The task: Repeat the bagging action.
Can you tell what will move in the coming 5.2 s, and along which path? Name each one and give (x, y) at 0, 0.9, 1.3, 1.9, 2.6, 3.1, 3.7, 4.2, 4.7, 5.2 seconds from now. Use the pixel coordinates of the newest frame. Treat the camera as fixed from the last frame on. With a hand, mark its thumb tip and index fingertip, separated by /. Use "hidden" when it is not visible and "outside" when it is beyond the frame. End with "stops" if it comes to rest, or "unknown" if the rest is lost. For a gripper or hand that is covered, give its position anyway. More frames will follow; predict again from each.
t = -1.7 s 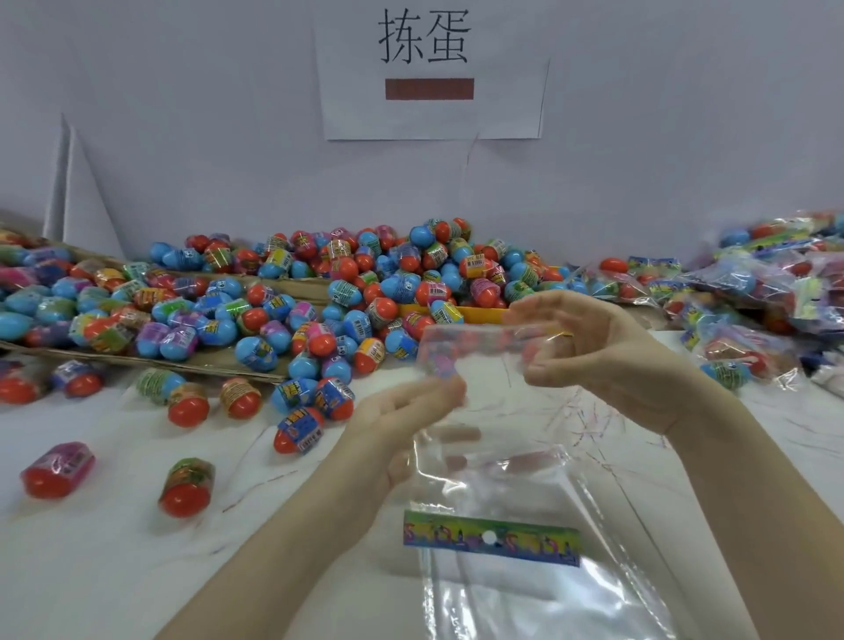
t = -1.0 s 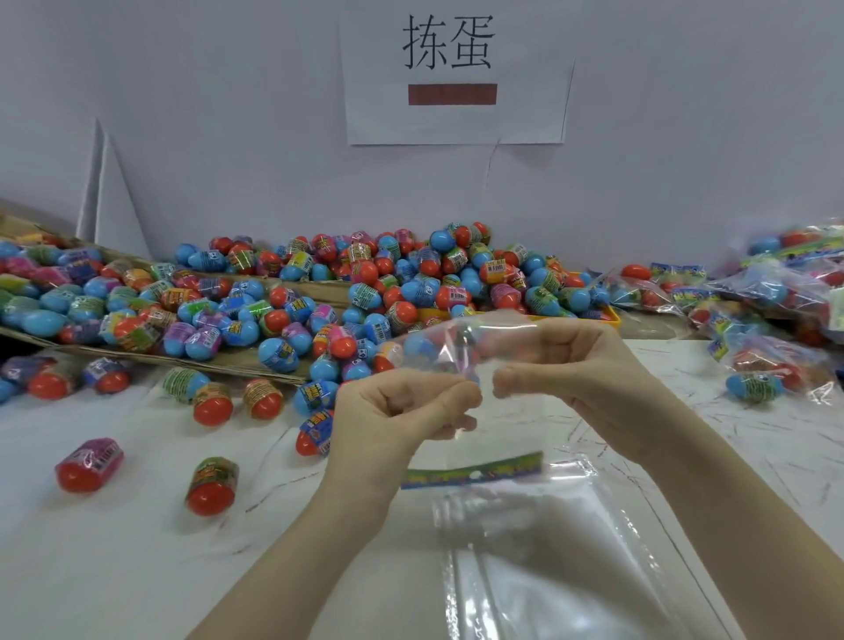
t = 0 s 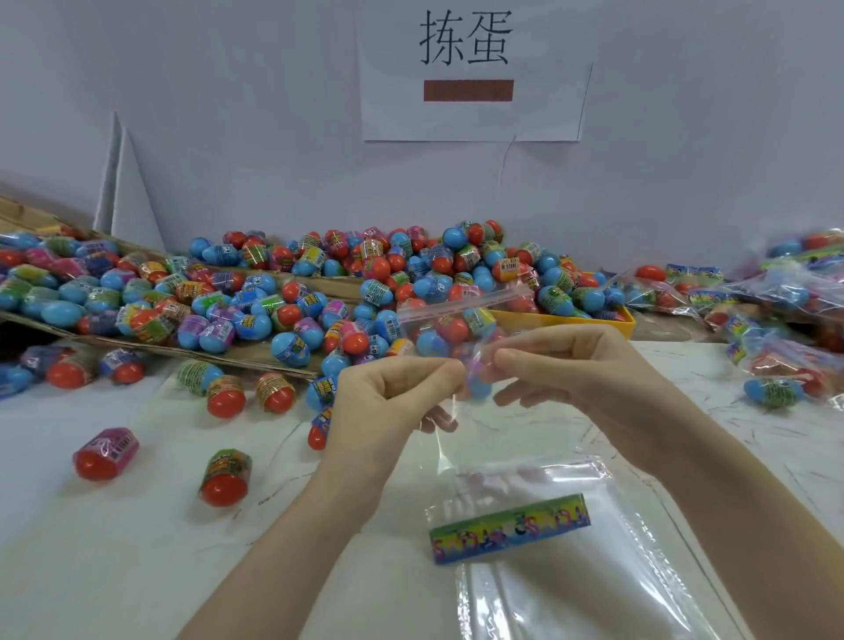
clear plastic bag with colorful header: (488, 429) (447, 434) (449, 440) (470, 464) (489, 465) (489, 472) (494, 477) (489, 462) (489, 450) (496, 450)
blue toy egg with purple wrapper: (483, 367) (473, 369) (527, 311) (508, 356) (478, 403) (454, 438) (461, 471) (453, 468) (452, 469) (466, 478)
red toy egg with blue wrapper: hidden hidden (467, 356) (467, 356) (467, 356) (467, 356) (467, 356) (465, 357) (528, 317) (493, 343)
left hand: (468, 365)/(475, 373) (444, 378)/(448, 360) (469, 390)/(457, 356) (506, 415)/(495, 369) (530, 422)/(516, 370) (499, 388)/(503, 362) (504, 422)/(514, 424) (501, 409)/(503, 404) (508, 416)/(492, 393) (518, 427)/(500, 393)
right hand: (500, 365)/(472, 360) (455, 375)/(478, 369) (521, 319)/(525, 288) (521, 336)/(482, 323) (479, 369)/(471, 381) (450, 467)/(444, 420) (465, 431)/(462, 429) (465, 349)/(462, 330) (505, 312)/(512, 300) (485, 365)/(467, 332)

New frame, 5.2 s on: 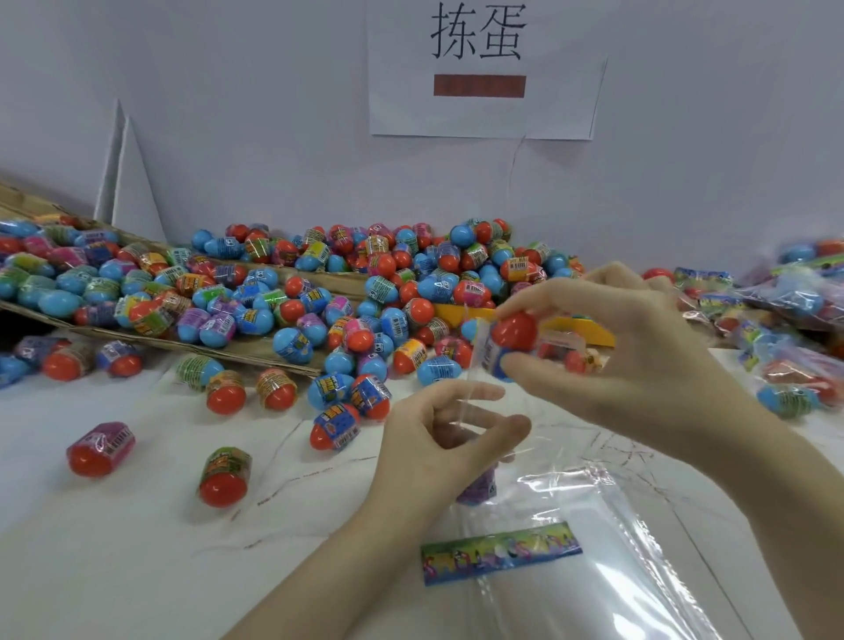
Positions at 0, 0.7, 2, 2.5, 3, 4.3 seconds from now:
clear plastic bag with colorful header: (508, 455) (506, 459) (517, 461) (527, 466) (514, 437) (515, 456)
blue toy egg with purple wrapper: (476, 484) (476, 486) (487, 458) (500, 482) (488, 463) (494, 507)
red toy egg with blue wrapper: (508, 343) (509, 400) (544, 483) (559, 493) (537, 465) (545, 499)
blue toy egg with yellow wrapper: (475, 331) (475, 331) (475, 331) (489, 366) (596, 245) (506, 426)
left hand: (531, 432)/(511, 396) (544, 429)/(532, 397) (545, 511)/(539, 432) (557, 524)/(558, 442) (547, 461)/(532, 413) (555, 457)/(550, 431)
right hand: (500, 366)/(482, 331) (505, 402)/(495, 391) (523, 305)/(521, 316) (486, 373)/(475, 346) (612, 226)/(592, 215) (534, 357)/(488, 388)

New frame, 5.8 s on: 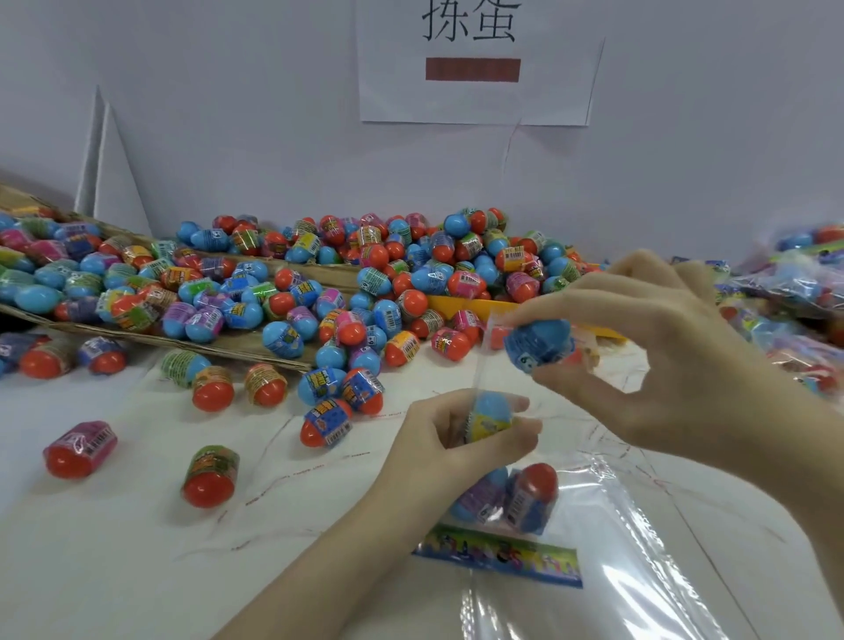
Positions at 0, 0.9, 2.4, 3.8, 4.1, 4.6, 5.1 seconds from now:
clear plastic bag with colorful header: (512, 455) (511, 477) (505, 453) (490, 501) (492, 501) (490, 484) (505, 472)
blue toy egg with purple wrapper: (480, 495) (474, 507) (471, 497) (454, 533) (457, 533) (457, 519) (482, 516)
red toy egg with blue wrapper: (531, 497) (529, 519) (525, 503) (511, 542) (511, 540) (512, 524) (530, 500)
blue toy egg with yellow wrapper: (489, 422) (494, 436) (482, 447) (475, 472) (477, 471) (470, 460) (477, 451)
blue toy egg with blue wrapper: (538, 343) (534, 368) (538, 436) (517, 463) (517, 462) (511, 446) (514, 427)
thin adhesive backing strip: hidden hidden (511, 330) (481, 359) (485, 362) (562, 333) hidden
left hand: (544, 444)/(548, 409) (545, 465)/(548, 407) (510, 392)/(537, 390) (492, 364)/(513, 390) (490, 361)/(513, 382) (458, 354)/(486, 363) (439, 352)/(470, 356)
right hand: (516, 377)/(490, 329) (525, 399)/(509, 351) (540, 355)/(533, 296) (496, 328)/(513, 358) (501, 322)/(511, 345) (583, 291)/(578, 308) (728, 369)/(698, 312)

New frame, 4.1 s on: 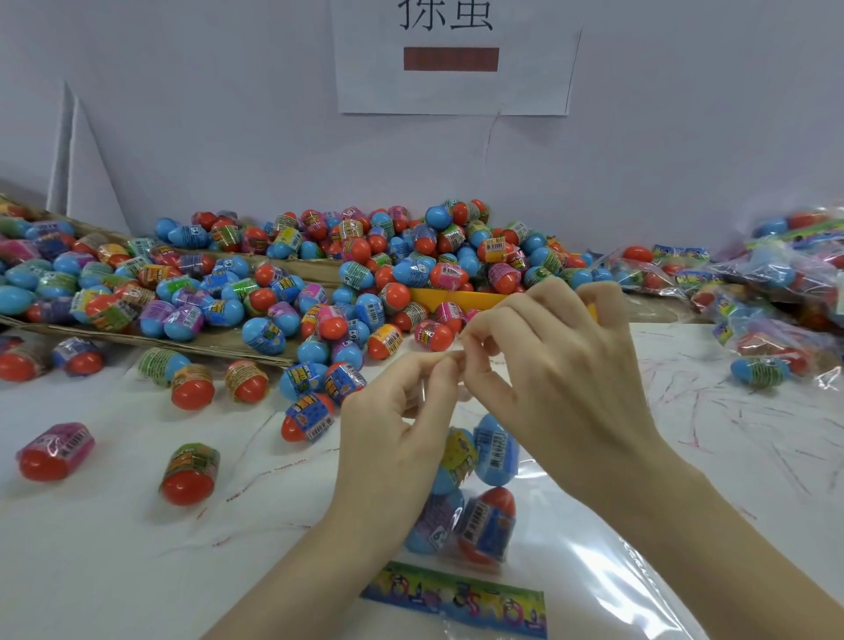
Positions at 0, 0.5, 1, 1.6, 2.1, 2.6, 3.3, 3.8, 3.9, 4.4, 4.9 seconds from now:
clear plastic bag with colorful header: (468, 488) (466, 472) (482, 460) (482, 466) (477, 456) (470, 440) (465, 421) (459, 426) (462, 429) (462, 450) (463, 482)
blue toy egg with purple wrapper: (434, 520) (434, 507) (460, 503) (460, 505) (454, 500) (446, 479) (437, 457) (434, 461) (436, 467) (436, 481) (434, 500)
red toy egg with blue wrapper: (487, 525) (488, 509) (506, 486) (508, 490) (503, 491) (493, 477) (482, 456) (483, 461) (485, 465) (486, 477) (484, 494)
blue toy egg with yellow wrapper: (454, 459) (448, 449) (455, 440) (455, 444) (453, 440) (442, 423) (434, 402) (433, 406) (434, 412) (432, 423) (430, 439)
blue toy egg with blue wrapper: (496, 450) (491, 434) (495, 416) (495, 420) (496, 420) (486, 416) (477, 398) (478, 402) (479, 405) (479, 413) (477, 427)
thin adhesive backing strip: (462, 352) (540, 321) hidden hidden hidden hidden hidden hidden hidden hidden hidden
left hand: (465, 351)/(487, 371) (433, 344)/(462, 353) (416, 343)/(446, 347) (420, 345)/(452, 351) (417, 343)/(450, 345) (430, 324)/(427, 334) (426, 372)/(434, 368) (410, 390)/(420, 375) (412, 398)/(418, 380) (400, 411)/(420, 386) (387, 428)/(404, 425)
right hand: (476, 312)/(487, 335) (559, 280)/(555, 297) (702, 354)/(674, 298) (729, 239)/(610, 279) (609, 267)/(580, 263) (501, 374)/(475, 379) (509, 380)/(486, 381) (517, 391)/(495, 372) (508, 394)/(496, 378) (515, 397)/(503, 386) (512, 414)/(523, 418)

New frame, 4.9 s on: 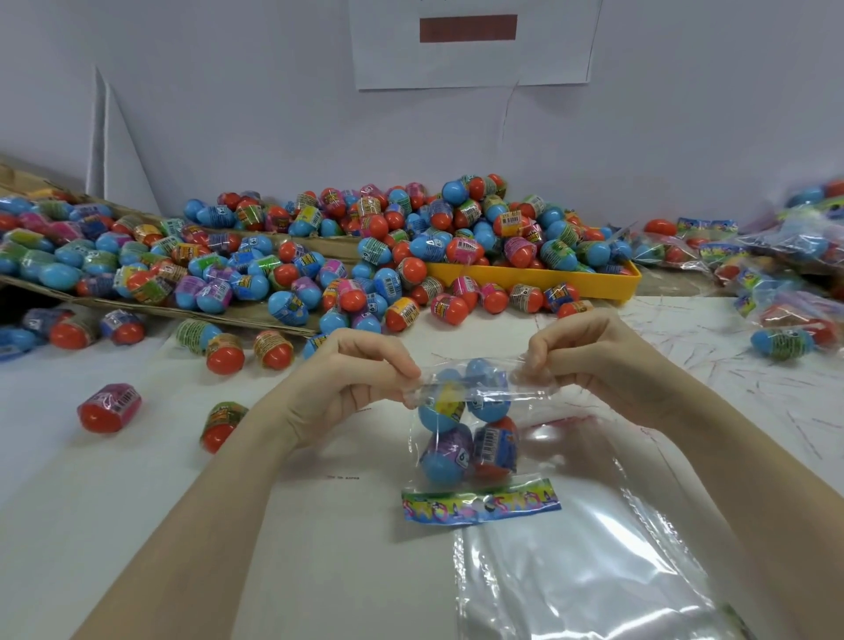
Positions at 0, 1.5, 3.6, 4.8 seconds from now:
clear plastic bag with colorful header: (475, 439) (499, 438) (493, 451) (487, 393)
blue toy egg with purple wrapper: (447, 455) (479, 453) (469, 471) (458, 410)
red toy egg with blue wrapper: (494, 450) (522, 438) (515, 457) (513, 407)
blue toy egg with yellow wrapper: (443, 400) (464, 401) (457, 412) (456, 348)
blue toy egg with blue wrapper: (488, 389) (506, 383) (500, 399) (499, 344)
left hand: (403, 390)/(419, 385) (437, 408)/(472, 340) (453, 422)/(445, 402) (485, 373)/(475, 372)
right hand: (523, 379)/(532, 380) (547, 369)/(544, 374) (490, 347)/(474, 315) (473, 376)/(461, 338)

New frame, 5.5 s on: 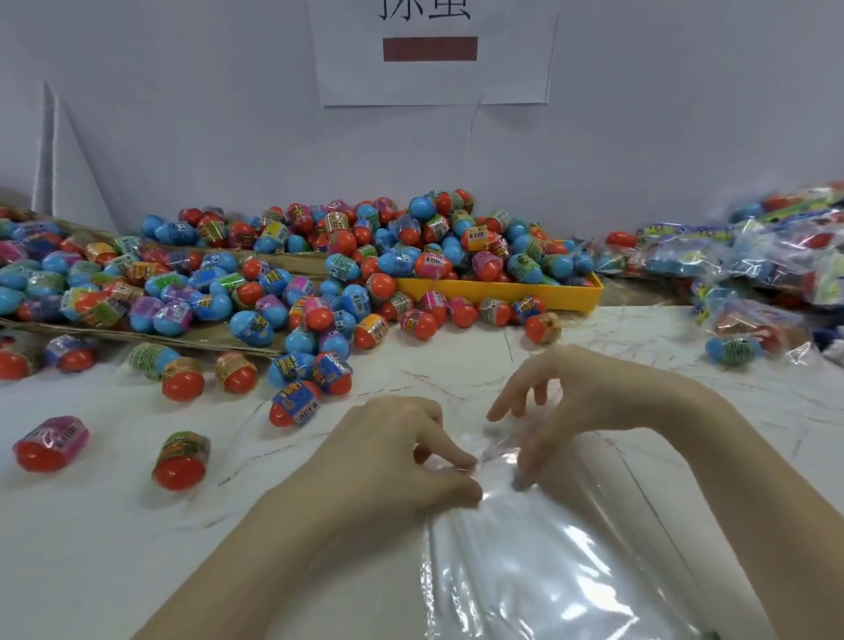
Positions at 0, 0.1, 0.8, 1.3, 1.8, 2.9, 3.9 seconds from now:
clear plastic bag with colorful header: (534, 528) (534, 524) (447, 403) (430, 338) (418, 367) (446, 385) (434, 355)
red toy egg with orange wrapper: (543, 329) (543, 329) (543, 329) (543, 329) (543, 329) (486, 306) (462, 332)
left hand: (504, 500)/(505, 451) (499, 483)/(498, 459) (441, 357)/(456, 354) (482, 351)/(466, 324) (423, 346)/(440, 351) (469, 380)/(475, 340) (482, 361)/(491, 315)
right hand: (502, 474)/(480, 425) (494, 476)/(471, 428) (512, 364)/(470, 321) (440, 355)/(422, 337) (530, 329)/(528, 299) (466, 350)/(472, 266) (471, 374)/(448, 302)

